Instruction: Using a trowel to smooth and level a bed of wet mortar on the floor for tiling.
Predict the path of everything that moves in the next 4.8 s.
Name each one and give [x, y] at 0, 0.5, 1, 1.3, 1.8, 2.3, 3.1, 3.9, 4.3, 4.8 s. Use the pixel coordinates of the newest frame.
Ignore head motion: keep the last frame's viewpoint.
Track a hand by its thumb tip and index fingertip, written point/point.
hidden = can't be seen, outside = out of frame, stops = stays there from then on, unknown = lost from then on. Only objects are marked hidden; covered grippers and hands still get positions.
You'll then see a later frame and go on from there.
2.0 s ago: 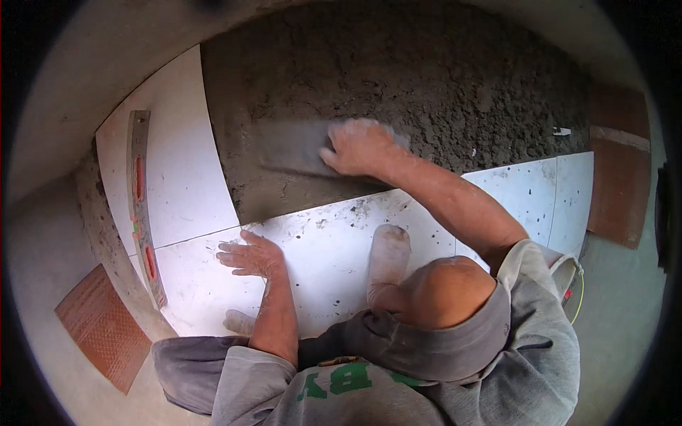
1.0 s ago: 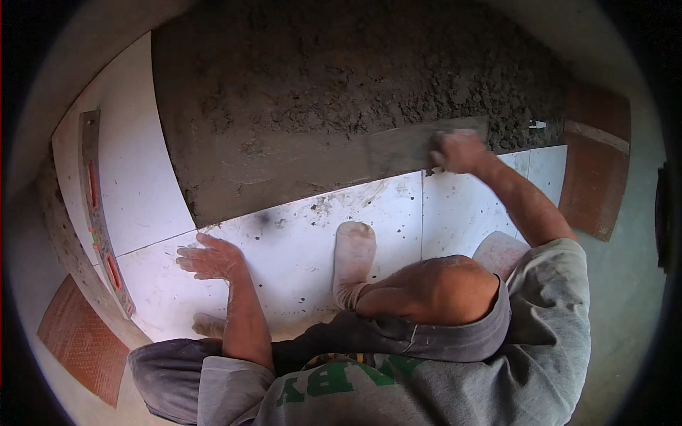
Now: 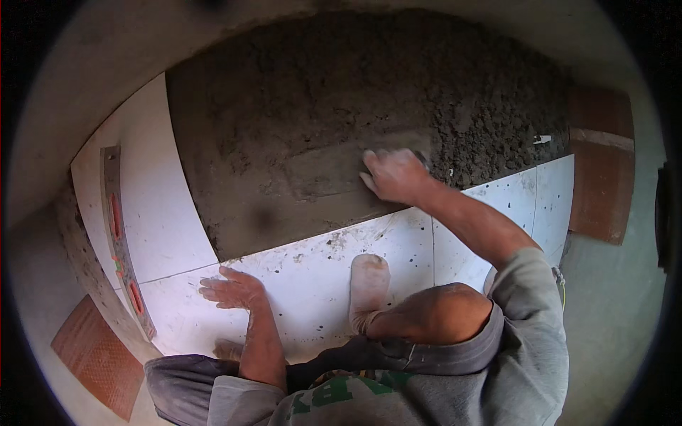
rectangular steel trowel: [357, 165] [426, 73] [407, 114] [395, 77] [363, 80] [313, 85] [319, 69] [283, 89] [227, 122] [277, 168]
right hand: [367, 176]/[377, 160] [429, 76]/[445, 70] [411, 125]/[408, 129] [408, 83]/[407, 85] [369, 90]/[376, 90] [326, 92]/[329, 95] [310, 74]/[330, 68] [276, 81]/[295, 89] [210, 107]/[232, 104] [283, 167]/[297, 146]

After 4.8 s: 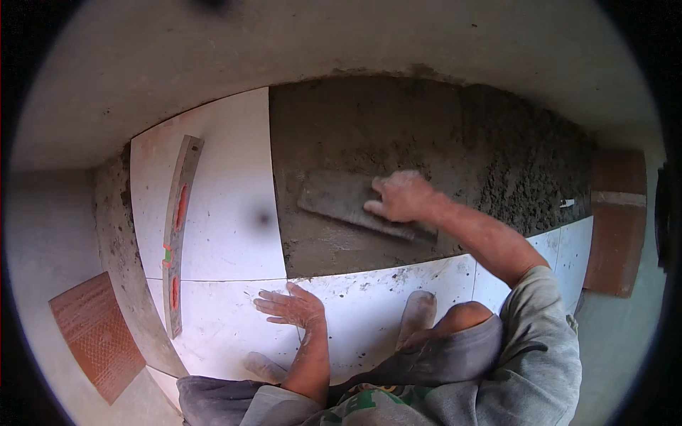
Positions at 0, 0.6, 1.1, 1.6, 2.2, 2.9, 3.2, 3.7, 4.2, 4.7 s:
rectangular steel trowel: [364, 204] [449, 120] [478, 146] [383, 221] [410, 122] [379, 153] [422, 178] [434, 199] [392, 251] [401, 237]
right hand: [372, 205]/[383, 190] [453, 116]/[459, 105] [478, 136]/[490, 136] [390, 221]/[400, 210] [404, 122]/[418, 114] [370, 156]/[377, 139] [425, 165]/[436, 155] [440, 200]/[451, 190] [400, 253]/[407, 238] [415, 237]/[424, 218]

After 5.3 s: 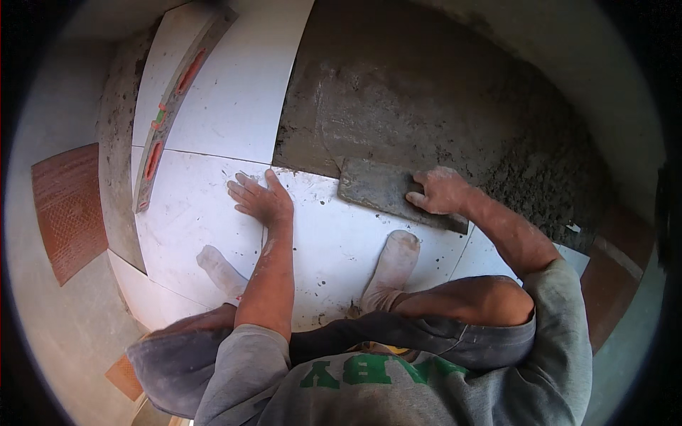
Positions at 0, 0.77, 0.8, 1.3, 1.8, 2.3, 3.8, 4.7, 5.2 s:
rectangular steel trowel: [401, 194] [413, 172] [419, 173] [464, 160] [364, 146] [446, 187] [397, 103] [491, 146] [424, 89]
left hand: [269, 172]/[236, 176] [257, 175]/[234, 172] [257, 173]/[234, 171] [259, 179]/[236, 175] [245, 180]/[234, 176] [269, 148]/[260, 142] [274, 138]/[265, 132] [212, 123]/[225, 102] [203, 127]/[210, 114]
right hand: [412, 198]/[422, 186] [421, 181]/[429, 167] [430, 184]/[438, 170] [477, 169]/[487, 154] [373, 146]/[385, 138] [453, 194]/[462, 183] [408, 109]/[420, 100] [494, 149]/[500, 146] [436, 94]/[436, 95]

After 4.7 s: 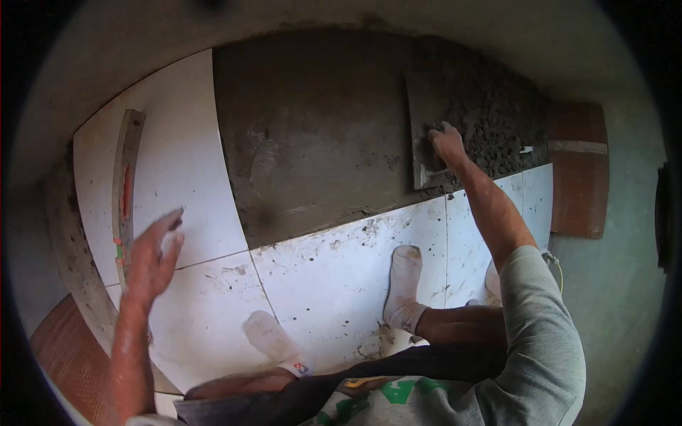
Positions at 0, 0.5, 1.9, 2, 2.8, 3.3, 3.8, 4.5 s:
rectangular steel trowel: [428, 130] [349, 108] [312, 209] [324, 215] [372, 86] [475, 170] [466, 151] [390, 190]
left hand: [177, 240]/[177, 213] [171, 248]/[168, 230] [177, 269]/[169, 245] [178, 269]/[170, 244] [213, 315]/[201, 297] [270, 171]/[269, 146] [243, 197]/[239, 175] [220, 204]/[212, 185]
right hand: [433, 132]/[435, 125] [362, 109]/[362, 109] [341, 200]/[323, 188] [353, 206]/[335, 193] [363, 73]/[376, 66] [481, 165]/[489, 168] [470, 137]/[477, 143] [405, 194]/[412, 174]

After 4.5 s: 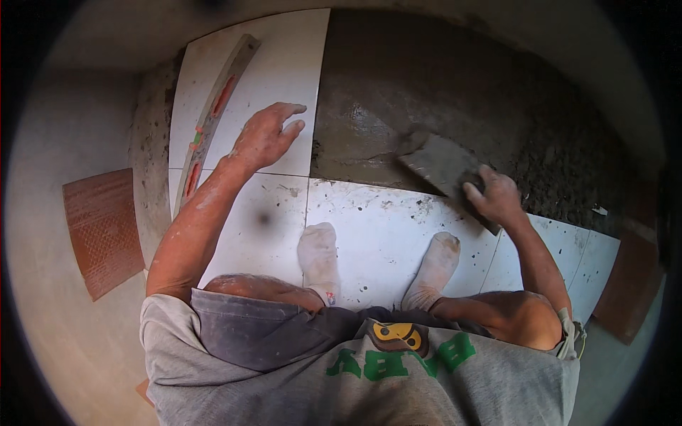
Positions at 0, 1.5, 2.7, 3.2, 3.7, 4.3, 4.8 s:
rectangular steel trowel: [456, 179] [408, 168] [370, 161] [372, 149] [371, 164] [384, 161] [385, 90]
left hand: [300, 123]/[300, 109] [319, 180]/[317, 163] [300, 136]/[297, 127] [292, 138]/[290, 128] [291, 135]/[289, 126] [287, 135]/[285, 127] [292, 136]/[292, 126]
right hand: [469, 187]/[481, 172] [425, 180]/[441, 169] [382, 167]/[392, 158] [385, 155]/[396, 145] [388, 169]/[396, 160] [399, 167]/[408, 156] [395, 96]/[406, 88]

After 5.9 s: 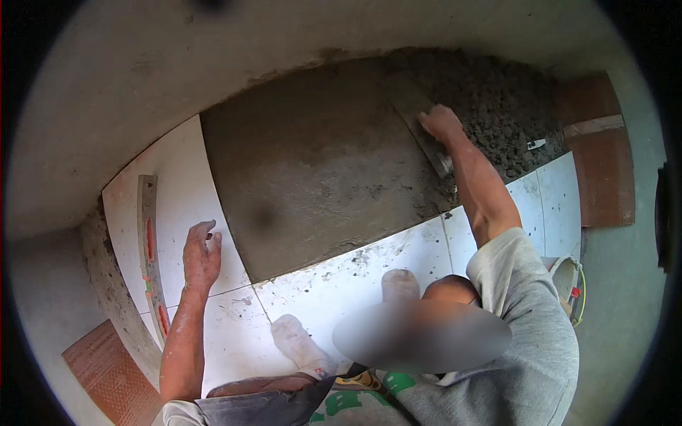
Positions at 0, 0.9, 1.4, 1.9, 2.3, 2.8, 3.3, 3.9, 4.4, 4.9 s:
rectangular steel trowel: [424, 126] [475, 174] [437, 161] [283, 94] [281, 142] [237, 155] [244, 170] [234, 155] [246, 149] [247, 177]
left hand: [216, 237]/[212, 225] [229, 230]/[225, 217] [223, 237]/[218, 225] [209, 244]/[205, 234] [210, 232]/[206, 223] [204, 231]/[200, 222] [204, 227]/[200, 217] [203, 231]/[199, 221] [208, 227]/[205, 217] [203, 233]/[198, 222]
right hand: [421, 114]/[433, 117] [480, 162]/[487, 168] [441, 162]/[450, 161] [279, 124]/[285, 107] [275, 135]/[299, 134] [229, 153]/[237, 154] [234, 165]/[253, 162] [222, 145]/[236, 150] [232, 142]/[252, 135] [233, 169]/[259, 162]

